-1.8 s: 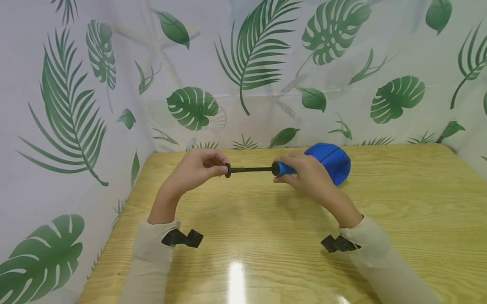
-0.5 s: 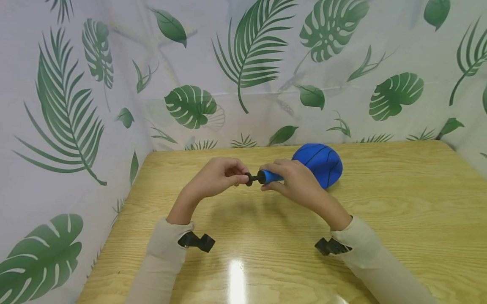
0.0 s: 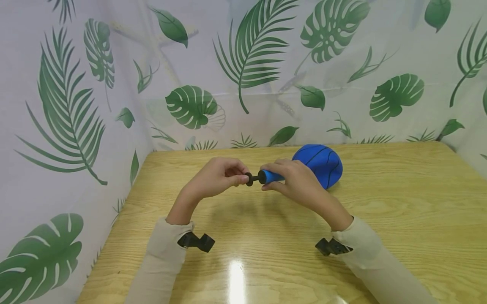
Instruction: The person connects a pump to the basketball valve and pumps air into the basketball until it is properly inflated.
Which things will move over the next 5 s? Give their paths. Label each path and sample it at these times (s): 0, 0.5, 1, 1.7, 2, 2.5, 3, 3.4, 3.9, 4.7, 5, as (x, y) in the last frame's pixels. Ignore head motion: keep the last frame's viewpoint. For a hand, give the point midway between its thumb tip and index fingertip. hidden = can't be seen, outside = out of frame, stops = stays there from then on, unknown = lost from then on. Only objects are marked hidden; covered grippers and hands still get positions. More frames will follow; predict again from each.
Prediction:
blue and black hand pump: (265, 177) (273, 166) (274, 168) (268, 175) (268, 175) (268, 175) (268, 175) (268, 176) (273, 169) (266, 178) (266, 177)
small blue basketball: (318, 167) (326, 165) (328, 165) (322, 167) (322, 167) (322, 167) (322, 168) (322, 167) (325, 165) (318, 168) (319, 168)
left hand: (255, 177) (240, 168) (239, 170) (249, 175) (249, 175) (249, 175) (249, 175) (249, 175) (243, 171) (254, 176) (259, 175)
right hand: (267, 178) (278, 168) (278, 169) (271, 177) (272, 176) (271, 177) (271, 178) (270, 178) (276, 170) (268, 179) (267, 178)

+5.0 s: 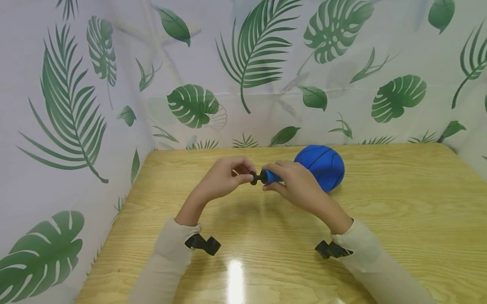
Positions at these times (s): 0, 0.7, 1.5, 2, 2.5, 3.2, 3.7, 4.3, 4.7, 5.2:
blue and black hand pump: (267, 177) (276, 166) (262, 179) (270, 170) (274, 168) (264, 182) (270, 173) (276, 168) (267, 178) (266, 178)
left hand: (261, 175) (239, 168) (255, 175) (241, 169) (236, 167) (258, 179) (240, 170) (243, 172) (257, 179) (254, 177)
right hand: (268, 178) (280, 168) (264, 181) (275, 175) (279, 170) (265, 183) (273, 177) (280, 170) (269, 180) (269, 179)

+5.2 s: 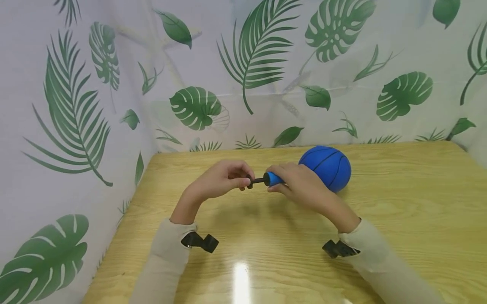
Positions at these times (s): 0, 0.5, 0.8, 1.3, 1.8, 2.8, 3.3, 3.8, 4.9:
blue and black hand pump: (269, 179) (280, 170) (276, 173) (270, 181) (279, 170) (272, 179) (281, 168) (278, 171) (282, 166)
small blue basketball: (325, 169) (335, 166) (332, 169) (326, 171) (334, 167) (327, 170) (336, 167) (334, 169) (338, 166)
left hand: (257, 178) (242, 174) (246, 176) (264, 180) (249, 173) (266, 179) (249, 169) (247, 169) (244, 168)
right hand: (272, 180) (285, 170) (281, 175) (273, 183) (283, 175) (276, 182) (284, 171) (282, 173) (286, 169)

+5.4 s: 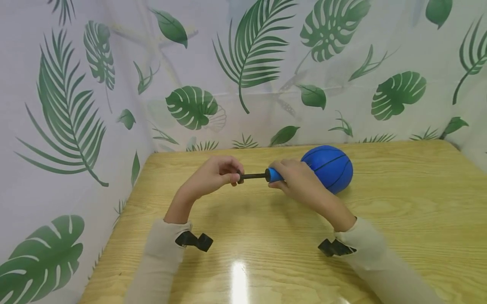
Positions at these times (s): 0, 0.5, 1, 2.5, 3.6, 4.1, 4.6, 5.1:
blue and black hand pump: (270, 175) (265, 179) (274, 166) (276, 168) (266, 178) (274, 164) (278, 167) (270, 176)
left hand: (249, 174) (259, 177) (239, 168) (248, 174) (261, 179) (242, 167) (244, 172) (260, 178)
right hand: (275, 177) (269, 181) (278, 171) (280, 171) (270, 180) (279, 167) (284, 168) (274, 177)

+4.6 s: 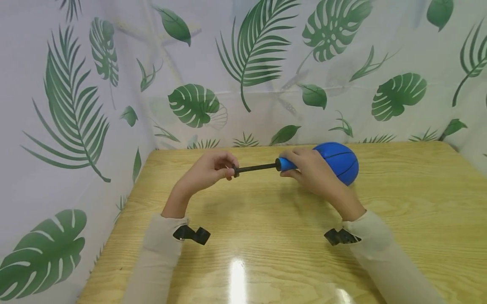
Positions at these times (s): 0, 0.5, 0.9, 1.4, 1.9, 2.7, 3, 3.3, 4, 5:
blue and black hand pump: (279, 165) (270, 174) (278, 163) (275, 166) (268, 173) (272, 162) (272, 163) (267, 169) (271, 162) (266, 171)
small blue basketball: (335, 165) (327, 167) (335, 165) (333, 166) (326, 168) (332, 166) (331, 167) (327, 168) (331, 166) (326, 169)
left hand: (245, 169) (260, 175) (243, 167) (246, 169) (260, 173) (234, 161) (240, 164) (253, 169) (235, 163) (259, 170)
right hand: (284, 166) (274, 175) (283, 165) (281, 167) (273, 175) (278, 161) (276, 164) (270, 170) (276, 163) (269, 173)

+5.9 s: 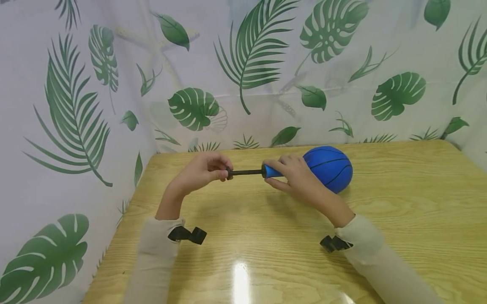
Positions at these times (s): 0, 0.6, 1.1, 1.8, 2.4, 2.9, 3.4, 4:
left hand: (239, 171) (258, 170) (242, 162) (246, 172) (257, 177) (232, 168) (250, 173) (248, 172)

